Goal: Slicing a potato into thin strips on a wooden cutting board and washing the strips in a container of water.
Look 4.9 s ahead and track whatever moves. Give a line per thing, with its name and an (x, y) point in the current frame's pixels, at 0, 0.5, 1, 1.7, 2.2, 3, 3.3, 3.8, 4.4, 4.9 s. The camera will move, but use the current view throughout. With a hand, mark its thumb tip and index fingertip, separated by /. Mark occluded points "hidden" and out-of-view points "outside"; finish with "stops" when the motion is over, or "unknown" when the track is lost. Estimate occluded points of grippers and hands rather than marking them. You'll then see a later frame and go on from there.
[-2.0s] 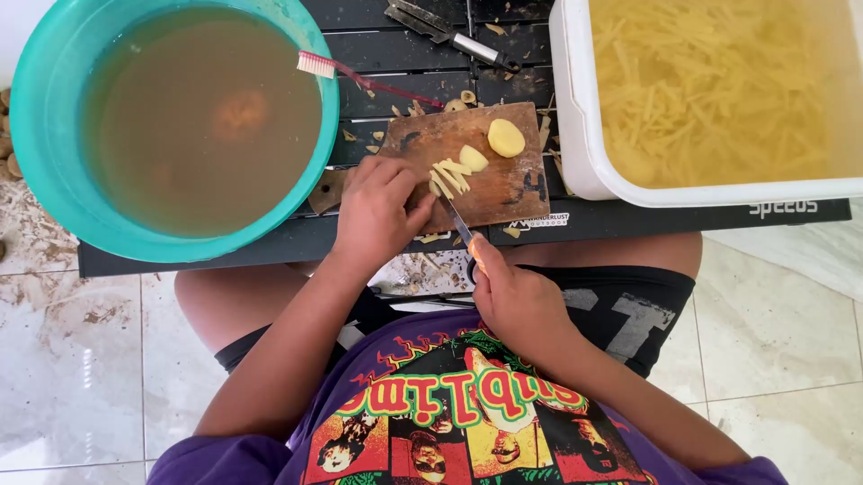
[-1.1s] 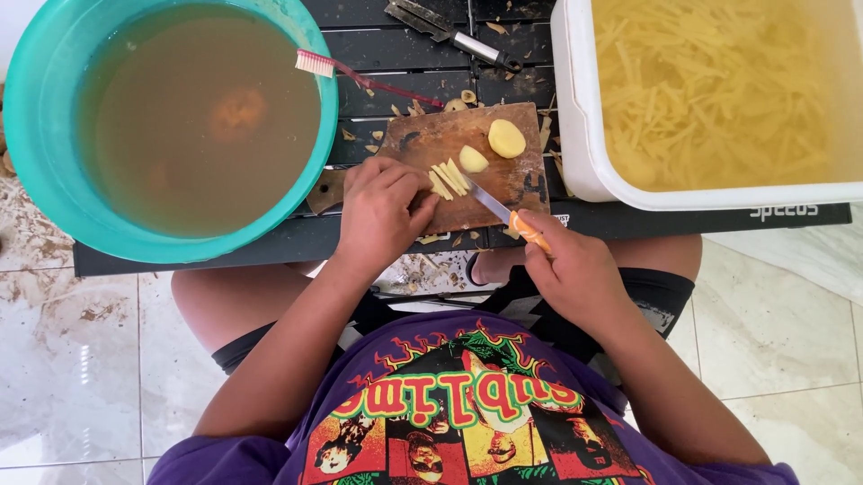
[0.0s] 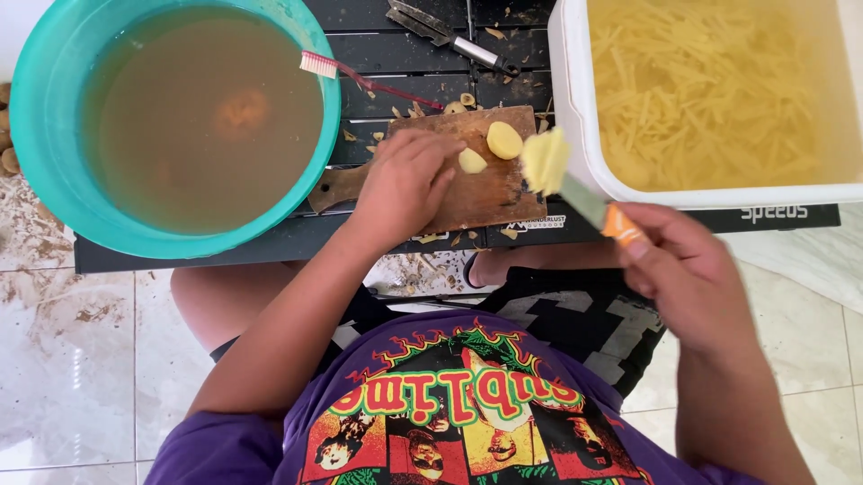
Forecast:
orange-handled knife: (605, 218) (839, 39) (694, 177) (517, 215) (481, 187) (479, 209) (500, 222) (500, 209) (473, 204) (492, 207)
small peeled potato wedge: (472, 160) (470, 165) (437, 194) (443, 178) stops
left hand: (448, 171)/(461, 146) (467, 174)/(475, 148) (440, 192)/(451, 189) (440, 189)/(439, 188) stops
right hand: (630, 240)/(614, 210) outside/(849, 35) (711, 215)/(729, 171) (518, 246)/(520, 215) (481, 200)/(486, 181) (483, 228)/(482, 216) (512, 242)/(511, 229) (515, 230)/(513, 211) (479, 225)/(476, 211) (506, 226)/(502, 210)

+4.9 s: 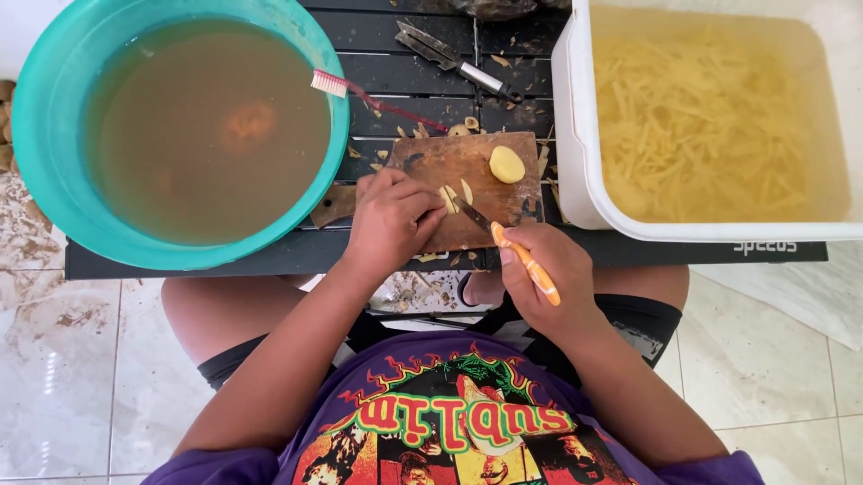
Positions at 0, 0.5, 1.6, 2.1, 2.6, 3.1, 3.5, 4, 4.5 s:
orange-handled knife: (496, 232) (471, 213) (502, 230) (471, 229) (498, 257) (520, 233) (521, 234) (511, 222) (502, 223)
left hand: (444, 208)/(441, 208) (442, 207)/(441, 208) (442, 204)/(441, 209) (439, 205)/(439, 208) (440, 205)/(439, 206) (445, 208)/(446, 205) (441, 208)/(441, 200) (452, 200)/(459, 176) (448, 200)/(464, 179)
right hand: (509, 250)/(505, 234) (471, 236)/(471, 219) (509, 251)/(509, 234) (475, 254)/(474, 239) (512, 282)/(508, 265) (531, 261)/(532, 245) (536, 277)/(540, 261) (524, 253)/(527, 222) (518, 253)/(507, 221)

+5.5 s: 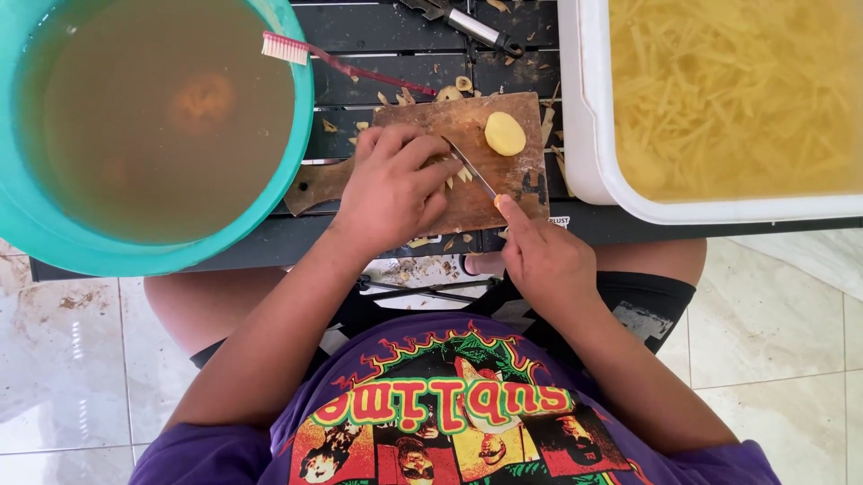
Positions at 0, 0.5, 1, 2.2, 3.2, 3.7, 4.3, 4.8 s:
orange-handled knife: (498, 199) (493, 204) (494, 202) (484, 207) (510, 207) (522, 201) (533, 202) (515, 203)
left hand: (442, 180)/(456, 170) (436, 177)/(444, 174) (432, 175)/(450, 158) (419, 185)/(433, 175) (448, 180)/(438, 167) (442, 166)/(447, 170) (432, 180)/(440, 174) (435, 179)/(444, 172)
right hand: (517, 233)/(501, 198) (512, 235)/(497, 205) (514, 233)/(501, 198) (498, 240)/(494, 195) (527, 238)/(516, 207) (543, 231)/(532, 200) (566, 212)/(551, 196) (550, 209)/(530, 194)

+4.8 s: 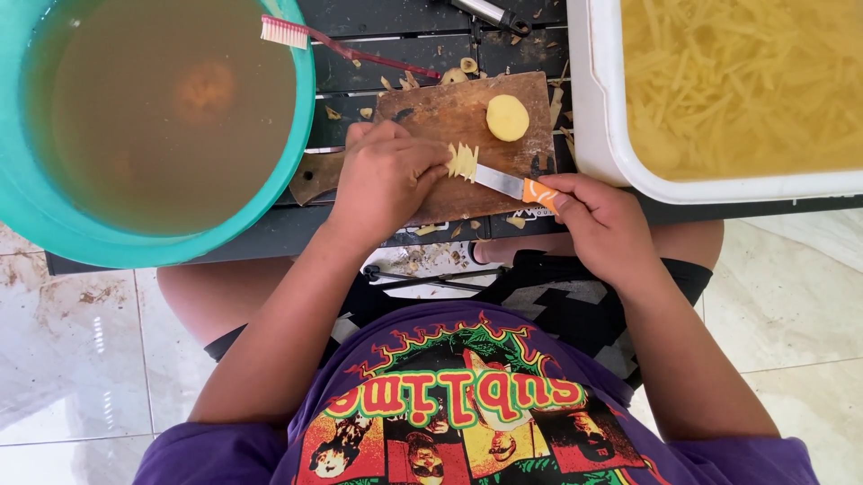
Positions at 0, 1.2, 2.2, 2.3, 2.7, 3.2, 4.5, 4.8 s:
orange-handled knife: (523, 190) outside (475, 170) (473, 158) (501, 167) stops
large bunch of potato strips: (731, 70) (731, 70) (731, 70) (731, 70) (731, 70) (738, 51) (770, 49) (743, 75)
left hand: (441, 167)/(450, 159) (406, 178)/(423, 139) (392, 163)/(390, 125) (393, 167)/(390, 127) (542, 129)/(558, 84) (692, 51)/outside (723, 43)/(735, 12) (660, 149)/(708, 11)
right hand: (560, 195)/(539, 180) outside (510, 190)/(497, 167) (507, 179)/(497, 159) (745, 210)/(736, 191) outside (816, 59)/(812, 36) (818, 130)/(835, 35)

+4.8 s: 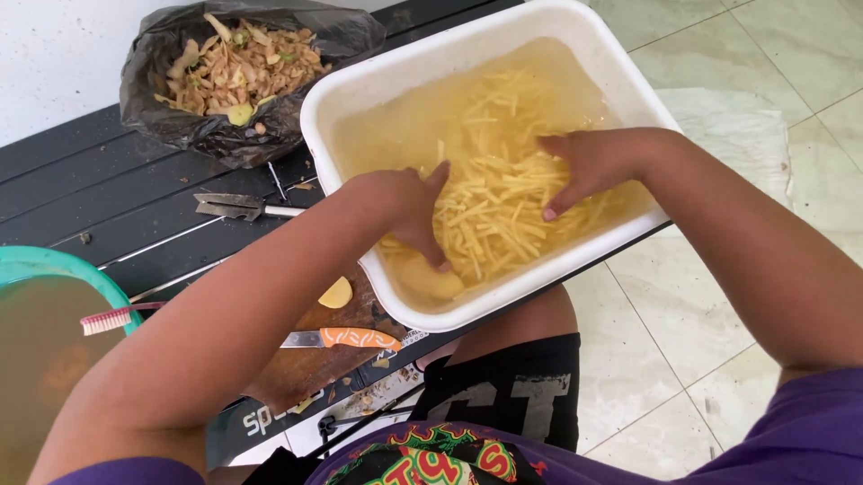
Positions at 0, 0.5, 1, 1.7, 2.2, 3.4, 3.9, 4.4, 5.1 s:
large bunch of potato strips: (496, 189) (490, 176) (500, 137) (492, 161) (468, 158) (509, 160) (521, 163) (531, 168) (508, 197)
left hand: (446, 274)/(444, 163) (480, 230)/(482, 136) (493, 162)/(490, 129) (454, 183)/(421, 91) (468, 215)/(449, 118) (475, 166)/(473, 150) (448, 162)/(454, 123) (403, 179)/(421, 190) (437, 193)/(438, 191)
right hand: (546, 221)/(539, 145) (494, 227)/(486, 166) (520, 156)/(521, 130) (498, 127)/(523, 61) (465, 199)/(460, 144) (535, 168)/(531, 140) (551, 142)/(531, 123) (565, 128)/(540, 112) (539, 161)/(551, 181)

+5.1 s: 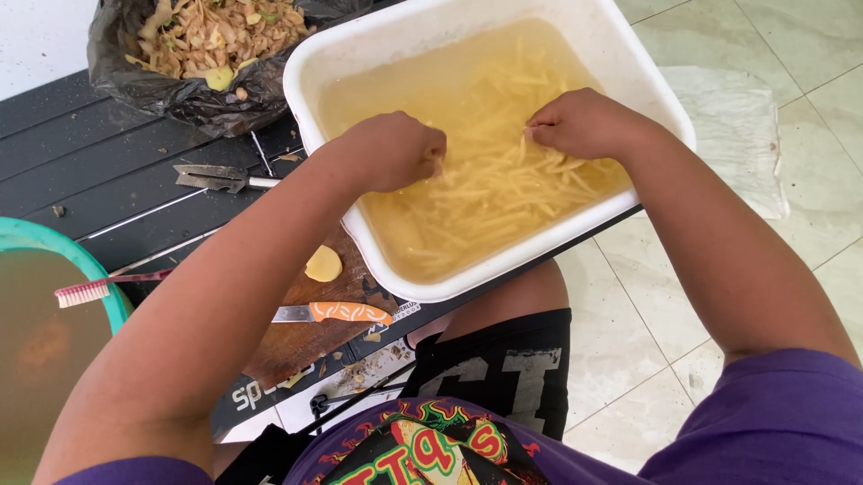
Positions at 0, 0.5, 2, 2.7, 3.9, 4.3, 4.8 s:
orange-handled knife: (314, 311) (314, 311) (314, 311) (306, 316) (357, 307) (354, 314) (343, 315)
peeled potato half: (322, 264) (322, 264) (322, 264) (205, 319) (290, 305) (295, 300) (296, 298)
large bunch of potato strips: (502, 168) (480, 170) (489, 152) stops
left hand: (429, 164)/(430, 163) (439, 141)/(442, 102) (293, 243)/(316, 221) (235, 329)/(199, 295) (303, 319)/(284, 305) (304, 313)/(292, 300) (305, 311)/(291, 297)
right hand: (534, 132)/(545, 153) (522, 227)/(494, 141) (540, 107)/(529, 62) (318, 367)/(306, 354) (363, 349)/(353, 314) (361, 355)/(346, 317) (350, 359)/(334, 322)

